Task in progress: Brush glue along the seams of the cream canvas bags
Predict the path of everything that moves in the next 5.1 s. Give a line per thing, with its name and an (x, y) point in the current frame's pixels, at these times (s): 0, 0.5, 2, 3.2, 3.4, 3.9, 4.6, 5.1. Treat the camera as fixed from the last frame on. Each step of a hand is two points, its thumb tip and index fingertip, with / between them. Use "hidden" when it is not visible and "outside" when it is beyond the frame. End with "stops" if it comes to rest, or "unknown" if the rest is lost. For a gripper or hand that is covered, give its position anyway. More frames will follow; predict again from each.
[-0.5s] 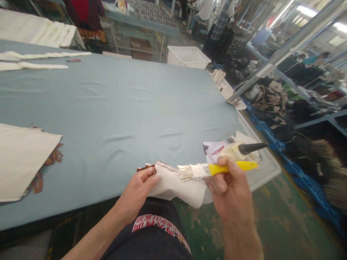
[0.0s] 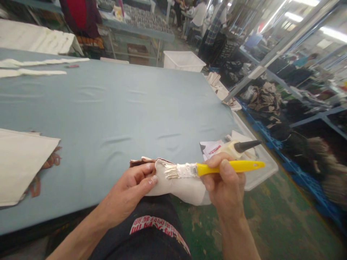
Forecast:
yellow-handled glue brush: (210, 168) (202, 159) (204, 165) (213, 159) (211, 164) (204, 163) (207, 146) (210, 152)
cream canvas bag with brown trim: (172, 182) (172, 183) (168, 178) (164, 171) (165, 171) (170, 175) (168, 170) (155, 154)
left hand: (165, 176)/(174, 170) (167, 178)/(174, 172) (160, 168)/(168, 161) (167, 171)/(172, 168) (168, 170)/(171, 168) (166, 170)/(171, 166) (165, 167)/(170, 168) (153, 172)/(168, 175)
right hand: (221, 157)/(208, 168) (209, 151)/(196, 157) (196, 162)/(193, 163) (221, 155)/(207, 158) (216, 159)/(202, 163) (201, 159)/(193, 162) (214, 141)/(204, 147) (218, 139)/(208, 150)

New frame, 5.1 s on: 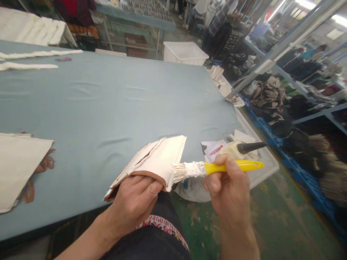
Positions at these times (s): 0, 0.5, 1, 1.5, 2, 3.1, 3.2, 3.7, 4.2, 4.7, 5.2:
yellow-handled glue brush: (217, 168) (220, 183) (223, 183) (209, 187) (200, 192) (211, 178) (202, 178) (206, 185) (209, 183) (205, 193) (240, 219)
cream canvas bag with brown trim: (153, 165) (155, 164) (154, 164) (153, 166) (151, 165) (152, 166) (152, 166) (151, 169) (146, 174) (142, 181) (164, 190)
left hand: (152, 186)/(168, 191) (151, 185)/(165, 191) (153, 185)/(164, 191) (154, 184)/(163, 189) (152, 181)/(162, 185) (153, 181)/(163, 179) (153, 181)/(164, 179) (154, 183)/(164, 177) (159, 187)/(168, 185) (157, 198)/(164, 201) (151, 199)/(157, 206)
right hand: (228, 154)/(215, 164) (224, 171)/(208, 180) (223, 171)/(211, 181) (208, 172)/(199, 185) (202, 176)/(194, 190) (209, 166)/(200, 178) (202, 166)/(195, 179) (206, 172)/(200, 183) (211, 173)/(202, 180) (207, 184)/(198, 189) (245, 217)/(226, 208)

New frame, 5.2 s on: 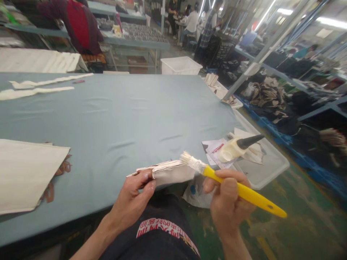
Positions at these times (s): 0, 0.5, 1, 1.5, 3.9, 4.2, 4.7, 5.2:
yellow-handled glue brush: (223, 181) (200, 160) (192, 147) (165, 135) (101, 130) (102, 130) (108, 156) (89, 152)
cream canvas bag with brown trim: (165, 173) (173, 172) (165, 159) (139, 171) hidden (106, 174) (77, 163) (81, 167)
left hand: (154, 180)/(160, 186) (163, 181)/(167, 192) (164, 177)/(170, 183) (147, 204)/(155, 211) unknown
right hand: (226, 177)/(214, 176) (193, 158)/(187, 152) (187, 148)/(181, 144) (161, 138)/(154, 133) (87, 134)/(90, 144) (86, 131)/(92, 141) (94, 156)/(96, 165) (74, 152)/(78, 165)

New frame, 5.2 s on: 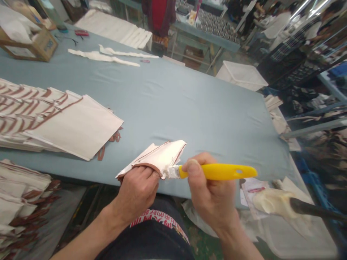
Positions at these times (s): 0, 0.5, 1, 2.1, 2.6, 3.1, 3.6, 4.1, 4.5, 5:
yellow-handled glue brush: (203, 172) (188, 171) (186, 185) (215, 167) (216, 167) (210, 168) (210, 160) (204, 160) (199, 163) (200, 161)
cream canvas bag with brown trim: (155, 159) (148, 159) (149, 161) (166, 180) (167, 193) (167, 184) (161, 166) (156, 168) (154, 168) (154, 165)
left hand: (155, 175)/(160, 183) (151, 175)/(157, 180) (152, 177)/(157, 184) (157, 177)/(162, 171) (164, 191)/(171, 183) (157, 196)/(172, 176) (156, 179)/(165, 158) (152, 160)/(157, 161) (148, 154)/(150, 155) (157, 164)/(151, 168)
right hand: (187, 163)/(183, 176) (180, 164)/(176, 176) (176, 171)/(172, 184) (221, 154)/(207, 168) (225, 153)/(213, 166) (216, 155)/(206, 166) (216, 151)/(203, 156) (209, 151)/(198, 158) (203, 154)/(193, 161) (198, 152)/(188, 161)

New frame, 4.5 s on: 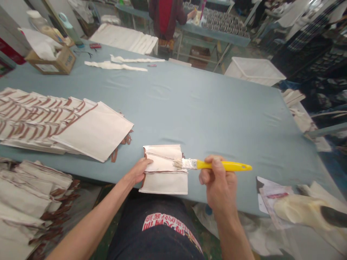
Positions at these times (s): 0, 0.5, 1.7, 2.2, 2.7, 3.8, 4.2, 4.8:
yellow-handled glue brush: (211, 165) (213, 163) (207, 169) (207, 168) (206, 169) (217, 161) (232, 158) (226, 175)
cream canvas bag with brown trim: (164, 170) (165, 167) (175, 180) (177, 179) (181, 179) (181, 173) (180, 168) (172, 158)
left hand: (158, 155)/(160, 157) (168, 166)/(161, 170) (176, 173)/(173, 178) (178, 172)/(175, 177) (178, 169)/(171, 173) (187, 169)/(181, 175) (180, 169)/(179, 181) (175, 168)/(179, 176)
right hand: (215, 155)/(204, 163) (210, 154)/(200, 164) (196, 162)/(190, 167) (198, 164)/(191, 166) (204, 170)/(195, 169) (217, 156)/(206, 158) (229, 150)/(216, 155) (211, 167)/(203, 176)

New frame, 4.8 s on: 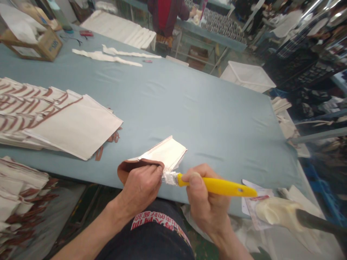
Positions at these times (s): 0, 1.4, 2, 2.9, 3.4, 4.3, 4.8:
yellow-handled glue brush: (205, 184) (203, 157) (212, 161) (193, 150) (209, 148) (199, 146) (213, 165)
cream canvas bag with brown trim: (156, 160) (156, 167) (155, 166) (176, 184) (178, 171) (164, 174) (169, 174)
left hand: (158, 171)/(162, 180) (162, 180)/(170, 175) (161, 177)/(169, 174) (169, 205)/(181, 217) (173, 185)/(176, 180) (162, 175)/(158, 179) (161, 172)/(164, 170)
right hand: (190, 175)/(183, 183) (198, 149)/(193, 161) (209, 151)/(199, 163) (192, 145)/(185, 153) (207, 141)/(196, 147) (198, 141)/(189, 144) (216, 156)/(202, 163)

